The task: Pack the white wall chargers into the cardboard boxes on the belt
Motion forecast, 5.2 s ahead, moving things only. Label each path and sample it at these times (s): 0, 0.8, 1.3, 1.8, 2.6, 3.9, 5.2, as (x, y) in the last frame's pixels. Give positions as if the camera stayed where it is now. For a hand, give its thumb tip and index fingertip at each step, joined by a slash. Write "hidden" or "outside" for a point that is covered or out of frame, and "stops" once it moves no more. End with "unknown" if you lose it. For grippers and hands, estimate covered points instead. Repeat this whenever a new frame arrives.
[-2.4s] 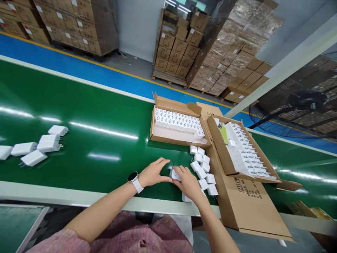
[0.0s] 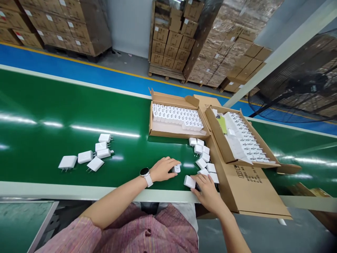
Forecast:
bunch of white wall chargers: (176, 169) (177, 172) (166, 163) (171, 166) (174, 164) (203, 151) (191, 126)
white wall charger: (190, 182) (197, 182) (179, 179) hidden hidden hidden hidden
left hand: (176, 176)/(182, 165) (179, 183)/(179, 173) (167, 172)/(168, 162) (158, 167)/(161, 155) (144, 157)/(148, 151) (159, 152)/(165, 146) (159, 153)/(162, 150)
right hand: (195, 189)/(190, 180) (198, 184)/(196, 177) (181, 186)/(172, 173) (170, 175)/(170, 160) (169, 168)/(171, 160) (216, 149)/(202, 145) (188, 132)/(187, 128)

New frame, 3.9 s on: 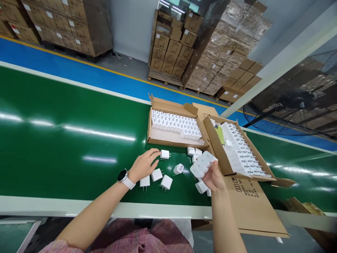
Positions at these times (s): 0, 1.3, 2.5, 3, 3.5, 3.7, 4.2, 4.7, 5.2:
bunch of white wall chargers: (203, 164) (190, 135) (174, 131) stops
bunch of white wall chargers: hidden hidden (165, 177) (164, 175) (170, 177) (172, 176) (173, 175) (187, 165) (167, 170)
left hand: (156, 161)/(162, 155) (156, 162)/(159, 158) (165, 188)/(169, 175) (165, 184)/(166, 174) (167, 184)/(170, 172) (167, 186)/(172, 169) (168, 173)/(168, 161) (167, 167)/(167, 159) (165, 163)/(166, 157)
right hand: (215, 160)/(200, 155) (186, 140)/(185, 136) (173, 187)/(168, 173) (179, 183)/(174, 170) (193, 172)/(192, 166) (179, 185)/(175, 173) (169, 179)/(173, 174) (198, 160)/(183, 159) (160, 176)/(166, 169)

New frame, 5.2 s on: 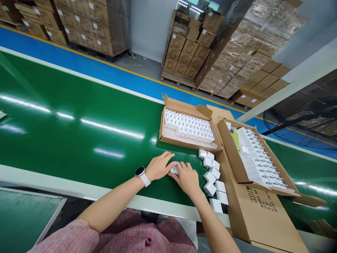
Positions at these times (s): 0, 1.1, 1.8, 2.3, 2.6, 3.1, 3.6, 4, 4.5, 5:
bunch of white wall chargers: (175, 170) (172, 129) (175, 132) (171, 130) stops
pair of white wall chargers: hidden hidden hidden hidden hidden hidden hidden hidden (204, 153) (174, 169)
left hand: (175, 162)/(176, 156) (171, 155)/(171, 152) (170, 155)/(171, 152) (170, 155)/(171, 153) (170, 155)/(171, 153) (171, 156)/(172, 153) (171, 155)/(172, 153) (171, 155)/(172, 154) (169, 156)/(170, 154) (169, 168)/(175, 157)
right hand: (169, 175)/(174, 168) (172, 134)/(170, 129) (177, 139)/(177, 132) (172, 134)/(170, 128) (171, 134)/(170, 128) (172, 134)/(175, 128) (167, 133)/(164, 128) (167, 130)/(166, 124) (198, 153)/(213, 150) (163, 167)/(168, 150)

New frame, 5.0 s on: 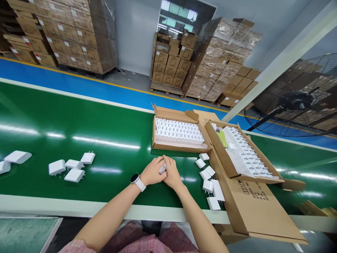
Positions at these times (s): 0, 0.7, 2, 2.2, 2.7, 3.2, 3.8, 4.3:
pair of white wall chargers: (163, 169) (169, 165) (164, 159) (166, 160) (171, 160) (171, 160) (171, 160) hidden
left hand: (166, 174)/(171, 162) (161, 164)/(163, 168) (164, 172)/(167, 162) (166, 175)/(168, 163) (169, 174)/(169, 163) (172, 172)/(172, 163) (175, 173)/(176, 167) (172, 169)/(173, 165)
right hand: (160, 175)/(163, 156) (170, 175)/(168, 165) (171, 169)/(165, 154) (169, 149)/(166, 144) (158, 137)/(159, 133) (157, 131)/(159, 129) (160, 130)/(159, 126) (165, 143)/(164, 132)

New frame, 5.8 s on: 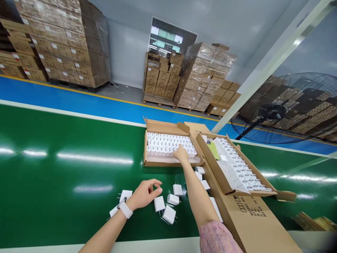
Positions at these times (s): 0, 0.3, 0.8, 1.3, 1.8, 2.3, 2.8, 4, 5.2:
bunch of white wall chargers: hidden hidden hidden hidden hidden hidden (173, 203) (168, 205) (190, 195)
left hand: (163, 190)/(163, 187) (163, 188)/(163, 186) (154, 192)/(154, 186) (156, 190)/(155, 186) (155, 190)/(155, 187) (158, 195)/(158, 188) (168, 219)/(170, 209) (164, 213)/(168, 200) (164, 193)/(165, 182)
right hand: (174, 154)/(178, 147) (179, 156)/(181, 149) (177, 162)/(175, 157) (159, 158)/(165, 152) (170, 156)/(176, 154) (177, 154)/(182, 154) (181, 206)/(174, 194) (184, 208)/(180, 193) (192, 187)/(182, 189)

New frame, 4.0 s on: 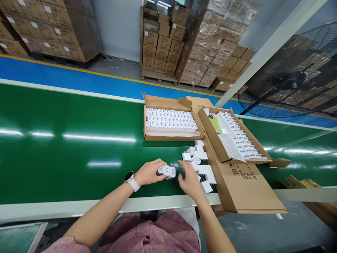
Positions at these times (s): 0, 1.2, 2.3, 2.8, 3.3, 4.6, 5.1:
bunch of white wall chargers: (167, 171) (187, 162) (190, 130) stops
bunch of white wall chargers: hidden hidden (186, 156) (182, 156) (160, 163) (175, 166) (183, 164)
white wall charger: (206, 186) (206, 186) (206, 186) (206, 186) (206, 186) (194, 176) (166, 178)
left hand: (164, 178)/(168, 169) (164, 163)/(164, 154) (164, 162)/(165, 155) (166, 164)/(166, 155) (161, 170)/(163, 164) (168, 178)/(169, 159) (170, 188)/(172, 176)
right hand: (182, 174)/(179, 163) (190, 156)/(181, 159) (189, 131)/(192, 126) (184, 162)/(178, 157) (191, 161)/(190, 156) (195, 181)/(193, 174) (179, 182)/(177, 168)

